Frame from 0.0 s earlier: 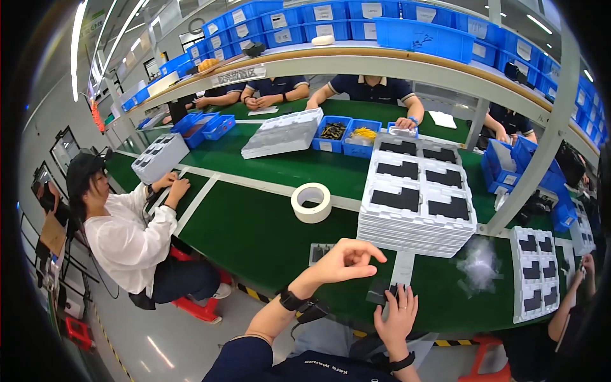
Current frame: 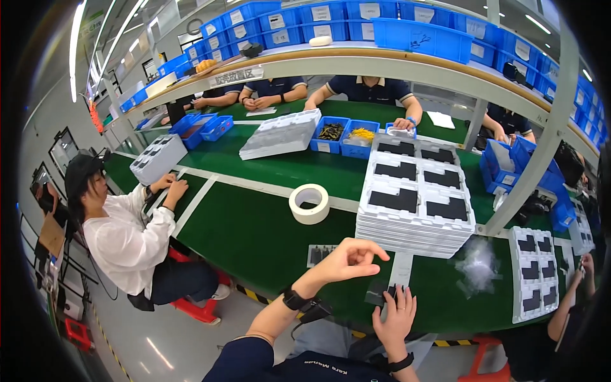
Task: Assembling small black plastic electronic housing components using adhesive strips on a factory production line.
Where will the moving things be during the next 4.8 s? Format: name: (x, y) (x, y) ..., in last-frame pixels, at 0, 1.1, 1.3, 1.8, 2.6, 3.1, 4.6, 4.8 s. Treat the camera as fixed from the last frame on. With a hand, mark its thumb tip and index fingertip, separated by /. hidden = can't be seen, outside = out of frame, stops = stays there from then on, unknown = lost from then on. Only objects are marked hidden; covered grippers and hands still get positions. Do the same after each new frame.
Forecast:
clear film sheet with black adhesive strips: (378, 292) (378, 292) (378, 292) (378, 292) (391, 290) (395, 289) (399, 285) (399, 285)
left hand: (379, 269)/(387, 260) (453, 239)/(455, 231) (440, 216)/(439, 200) (440, 212)/(438, 206) (441, 213)/(441, 212) (443, 215)/(441, 214) (441, 219)/(439, 217) unknown
right hand: (378, 309)/(387, 294) (377, 319)/(386, 310) (377, 317)/(383, 305) (378, 317)/(384, 305) (392, 308)/(394, 294) (401, 293)/(405, 282) (445, 204)/(448, 190) (443, 206)/(446, 191)

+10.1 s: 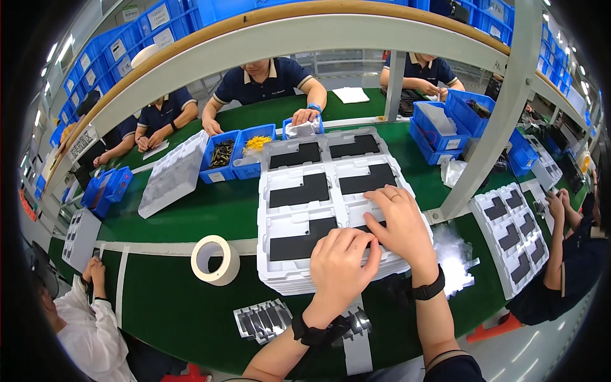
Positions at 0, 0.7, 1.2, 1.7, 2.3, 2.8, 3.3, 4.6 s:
left hand: (371, 241)/(371, 240) (354, 238)/(353, 237) (345, 233)/(343, 232) (355, 226)/(346, 226) (352, 241)/(352, 239) (362, 239)/(360, 237) (366, 238)/(364, 239) (367, 236)/(366, 237)
right hand: (368, 216)/(369, 196) (354, 214)/(359, 196) (346, 210)/(350, 196) (338, 205)/(340, 191) (353, 215)/(358, 195) (361, 213)/(365, 195) (449, 247)/(467, 250) (483, 380)/(503, 374)

